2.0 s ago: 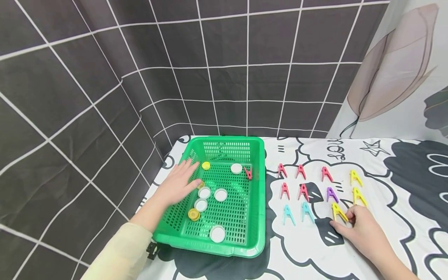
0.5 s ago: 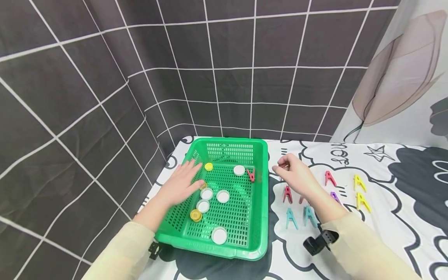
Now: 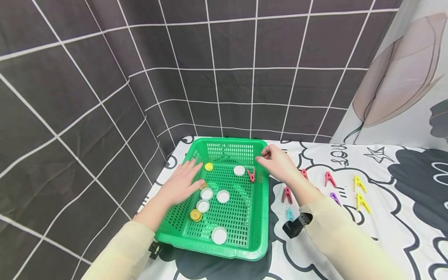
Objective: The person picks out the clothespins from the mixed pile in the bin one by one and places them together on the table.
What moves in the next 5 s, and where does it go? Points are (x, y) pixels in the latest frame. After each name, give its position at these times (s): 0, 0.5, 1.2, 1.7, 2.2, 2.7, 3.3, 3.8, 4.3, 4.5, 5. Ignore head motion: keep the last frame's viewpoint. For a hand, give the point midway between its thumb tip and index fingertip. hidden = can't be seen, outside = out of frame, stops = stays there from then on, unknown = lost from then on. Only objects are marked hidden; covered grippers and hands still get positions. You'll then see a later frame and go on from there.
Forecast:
red clothespin: (251, 175) (251, 175) hidden hidden hidden hidden hidden hidden hidden (227, 163) (231, 153)
white bottle cap: (239, 170) (239, 170) (239, 170) (234, 170) (228, 174) stops
right hand: (263, 156) (250, 148) (242, 160) (239, 175) (239, 175) (242, 178) (244, 182) (235, 183) (230, 175) (230, 169) (231, 159)

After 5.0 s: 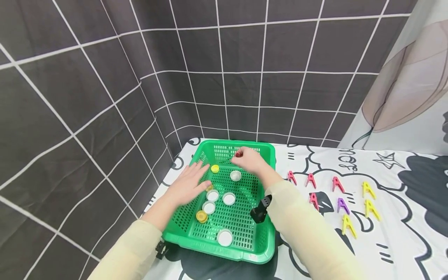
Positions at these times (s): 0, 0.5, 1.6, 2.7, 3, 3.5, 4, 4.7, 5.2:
red clothespin: (239, 155) (246, 153) (282, 172) (336, 196) (354, 208) (371, 223) (377, 227) stops
right hand: (238, 161) (247, 154) (287, 176) (341, 203) (359, 216) (376, 229) (381, 236) (378, 240) (379, 239)

